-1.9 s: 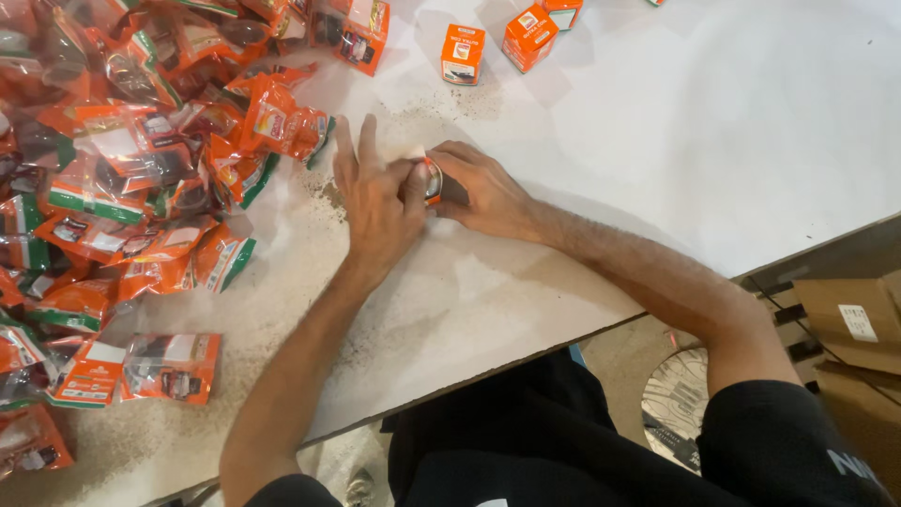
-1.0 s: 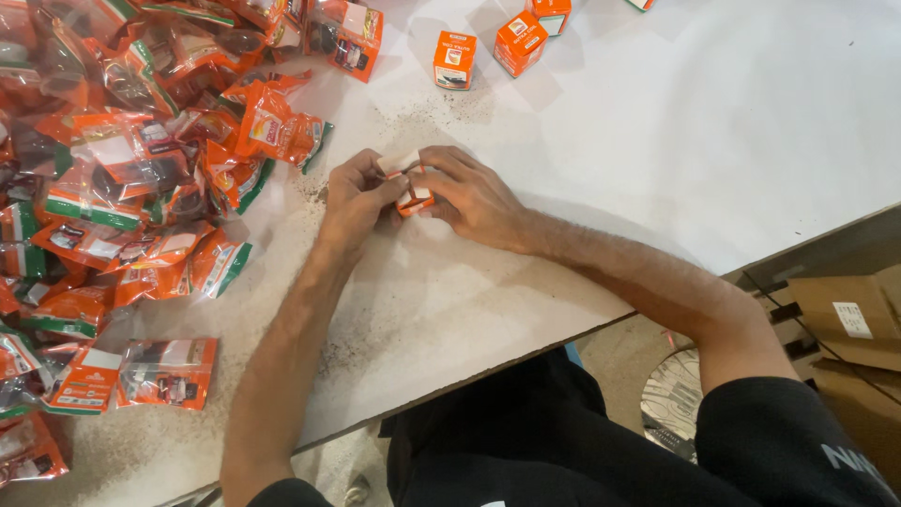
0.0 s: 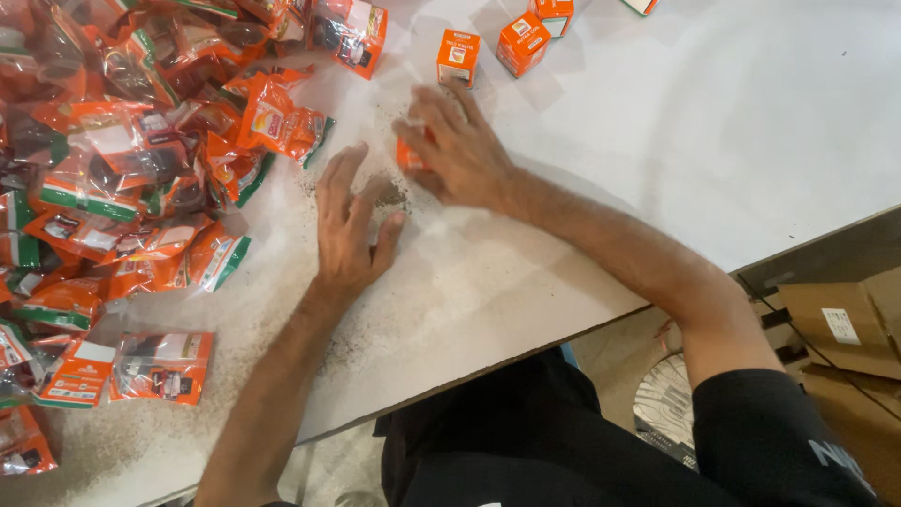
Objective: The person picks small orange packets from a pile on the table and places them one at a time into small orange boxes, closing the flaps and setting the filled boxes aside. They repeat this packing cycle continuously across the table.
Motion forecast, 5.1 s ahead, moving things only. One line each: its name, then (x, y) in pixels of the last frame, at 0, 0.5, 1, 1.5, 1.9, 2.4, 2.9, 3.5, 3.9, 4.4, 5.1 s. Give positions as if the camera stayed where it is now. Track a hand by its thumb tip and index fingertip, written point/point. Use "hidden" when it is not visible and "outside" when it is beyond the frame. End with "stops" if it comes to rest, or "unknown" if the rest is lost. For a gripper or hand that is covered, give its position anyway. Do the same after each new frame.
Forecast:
small orange box: (411, 149) outside outside stops
small orange box: (458, 58) outside outside outside outside hidden hidden hidden hidden hidden hidden
small orange box: (522, 44) outside outside outside outside hidden hidden hidden hidden hidden hidden
small orange box: (76, 373) (76, 373) (97, 322) (147, 204) (182, 122) (403, 189) (401, 207) (403, 206) (408, 197) (399, 197) (406, 200)
orange and clear packet: (160, 366) (160, 366) (169, 322) (209, 254) (244, 195) (244, 195) (294, 220) (406, 211) (409, 200) hidden hidden
orange packet with green edge: (215, 258) (215, 258) (215, 258) (295, 119) (319, 133) stops
left hand: (402, 209)/(385, 181) (407, 188)/(404, 162) (262, 312)/(92, 305) (323, 150)/(209, 79) (194, 144)/(157, 116) (350, 212)/(331, 193) (306, 237)/(298, 198) (411, 229)/(400, 200) (394, 190)/(379, 165) (399, 189)/(392, 170) (398, 207)/(405, 180)
right hand: (410, 176)/(399, 126) (558, 17)/outside (554, 24)/outside (529, 23)/outside (499, 17)/outside (399, 219)/(393, 170) (414, 230)/(407, 173) (425, 231)/(410, 182) (417, 226)/(404, 174) (427, 224)/(400, 177) (424, 223)/(425, 185)

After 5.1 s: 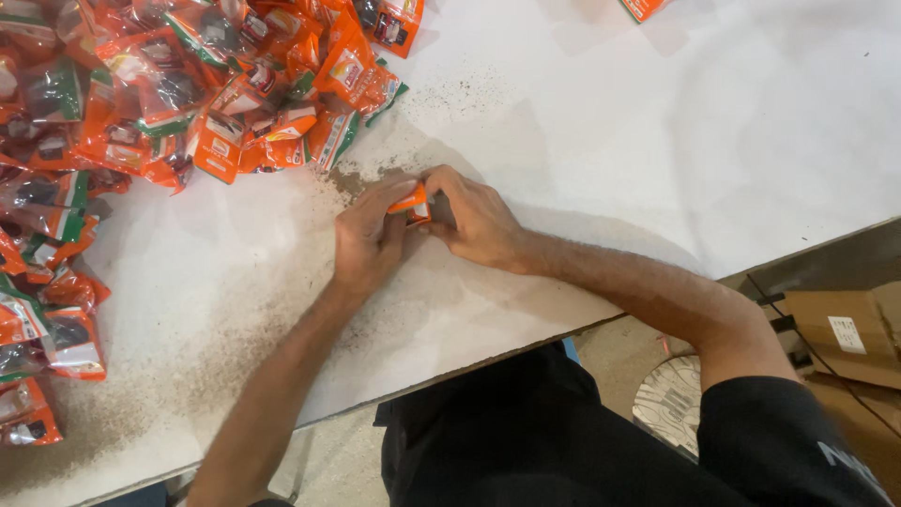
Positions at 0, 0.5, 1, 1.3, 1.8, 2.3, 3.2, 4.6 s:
small orange box: (411, 204) (418, 202) (451, 131) outside stops
small orange box: (218, 145) (218, 145) (218, 145) (188, 148) (412, 179) (413, 184) (411, 182) (403, 180)
orange packet with green edge: (332, 139) (332, 139) (332, 139) (332, 139) (323, 119) (397, 185) (397, 177) (404, 183)
left hand: (403, 211)/(411, 184) (417, 224)/(412, 210) (320, 196)/(293, 162) (204, 161)/(173, 137) (315, 174)/(343, 123) (392, 220)/(388, 220) (408, 203)/(389, 168) (409, 170)/(405, 152)
right hand: (428, 227)/(431, 190) (430, 225)/(434, 180) (450, 159)/(453, 105) (410, 210)/(409, 151) (426, 204)/(420, 150) (423, 218)/(416, 164) (418, 218)/(414, 159) (423, 213)/(423, 160)

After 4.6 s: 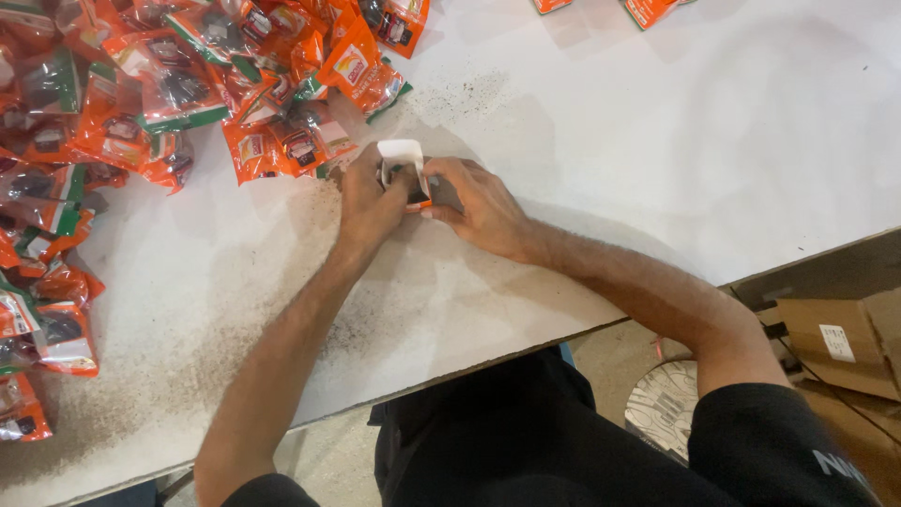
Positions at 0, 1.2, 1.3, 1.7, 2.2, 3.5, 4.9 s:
small orange box: (407, 180) (418, 187) (414, 191) (483, 88) outside stops
small orange box: hidden hidden hidden hidden outside (437, 151) (409, 173)
orange packet with green edge: (362, 70) (362, 70) (362, 70) (362, 70) (362, 70) (362, 70) (405, 174)
left hand: (411, 169)/(407, 151) (417, 210)/(411, 195) (421, 224)/(410, 207) (353, 151)/(356, 128) outside (409, 197)/(430, 146) (408, 186)/(390, 154)
right hand: (424, 213)/(426, 160) (429, 213)/(428, 166) (428, 215)/(423, 174) (452, 144)/(464, 93) (428, 210)/(426, 143) (426, 192)/(441, 111) (421, 219)/(417, 160)

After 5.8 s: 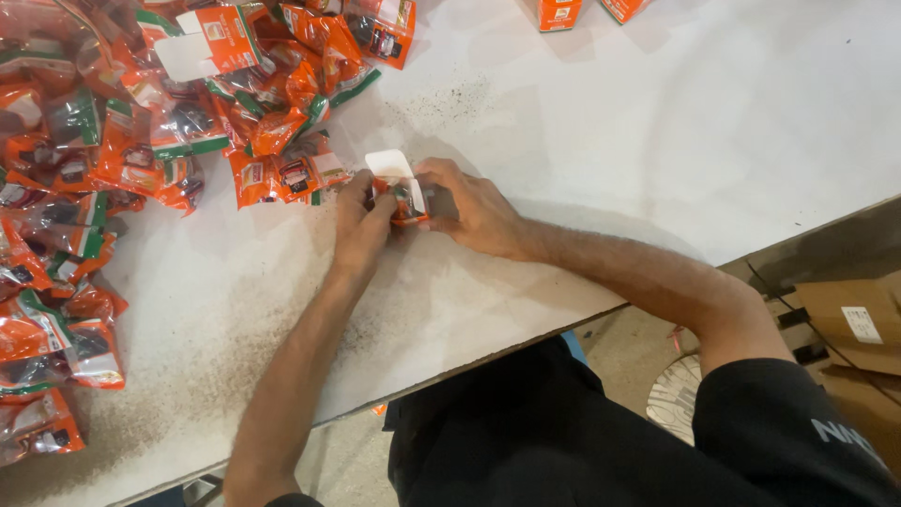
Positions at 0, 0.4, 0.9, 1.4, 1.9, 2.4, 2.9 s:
small orange box: (403, 197) (409, 205) (410, 216) (415, 216) (416, 213) (469, 68) (468, 82)
left hand: (391, 194)/(397, 190) (402, 187)/(407, 176) (401, 199)/(405, 196) (414, 238)/(414, 208) (416, 243)/(412, 233) (394, 258)/(386, 234) (498, 398)/(464, 426)
right hand: (424, 229)/(422, 168) (431, 232)/(415, 187) (432, 236)/(420, 212) (430, 235)/(428, 188) (428, 235)/(418, 185) (447, 160)/(468, 80) (437, 176)/(441, 105)

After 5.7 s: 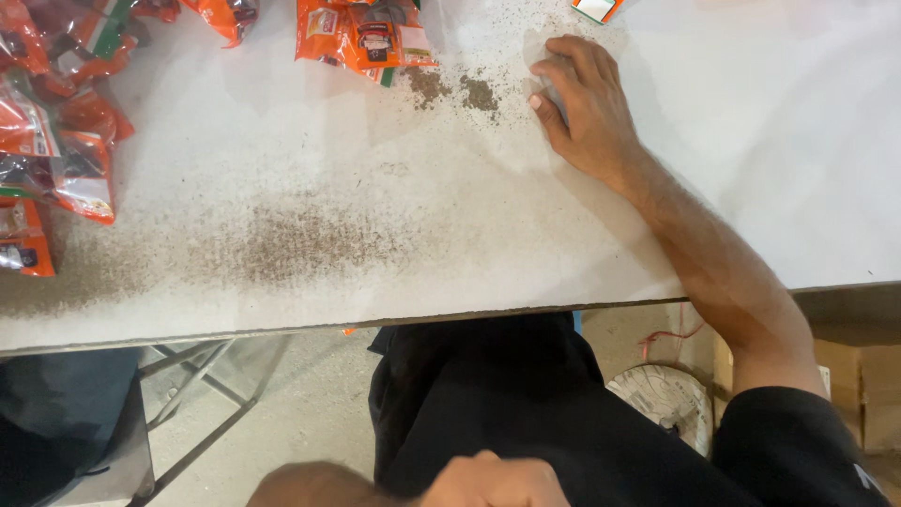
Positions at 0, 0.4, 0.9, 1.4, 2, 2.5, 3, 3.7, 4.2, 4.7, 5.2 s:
small orange box: outside outside outside outside outside outside (533, 51) (488, 85) (480, 103) (474, 109) (471, 116)
orange packet with green edge: (386, 42) (386, 42) (386, 42) (386, 42) (386, 42) (386, 42) (386, 42) (396, 81) (445, 93) (476, 106) (471, 125)
right hand: (535, 99)/(537, 71) (541, 101)/(545, 76) (565, 96)/(566, 77) (560, 87)/(561, 64) (412, 15)/outside outside (510, 85)/(543, 23) (482, 128)/(494, 62) (473, 154)/(479, 89) (475, 160)/(477, 95) (472, 166)/(477, 95)

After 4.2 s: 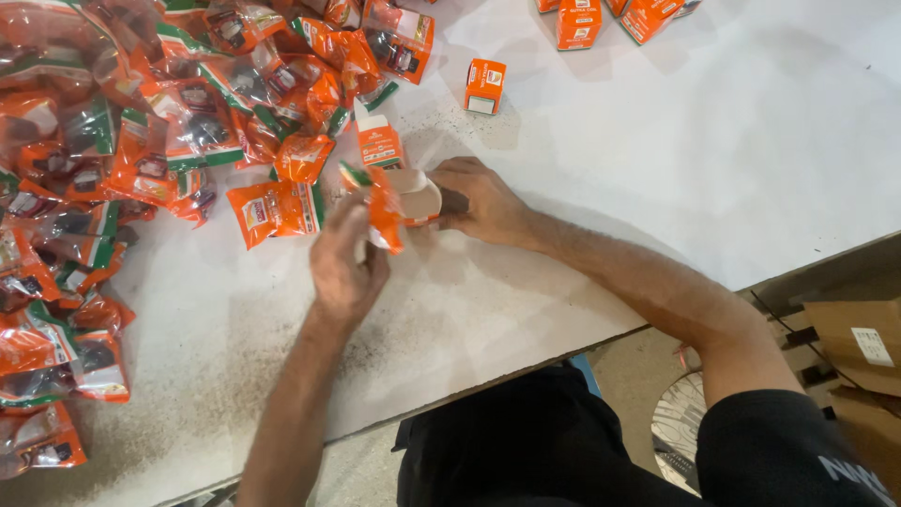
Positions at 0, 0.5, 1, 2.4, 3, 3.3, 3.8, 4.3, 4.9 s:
small orange box: (484, 86) (484, 86) (484, 86) (484, 86) (484, 86) (484, 86) (522, 35) (537, 6) (537, 6)
small orange box: (414, 199) (411, 204) (410, 212) (420, 213) (424, 217) (428, 223) (518, 92) hidden hidden
small orange box: (379, 145) (379, 145) (379, 145) (379, 145) (379, 145) (379, 145) (435, 113) (409, 50) (456, 121)
orange packet with green edge: (376, 206) (409, 204) (416, 214) hidden hidden hidden hidden hidden hidden
orange packet with green edge: (301, 158) (301, 158) (301, 158) (301, 158) (301, 158) (301, 158) (301, 158) (327, 173) (351, 187)
left hand: (374, 221)/(368, 196) (402, 213)/(394, 190) (407, 198)/(406, 192) (420, 236)/(414, 203) (426, 236)/(420, 223) (426, 254)/(425, 238) (426, 172)/(416, 121) (353, 190)/(339, 151) (365, 212)/(341, 165)
right hand: (431, 234)/(418, 180) (435, 237)/(418, 185) (434, 244)/(417, 187) (438, 234)/(433, 189) (439, 242)/(430, 198) (441, 245)/(429, 200) (507, 128)/(506, 64) (457, 165)/(461, 104) (476, 149)/(450, 79)

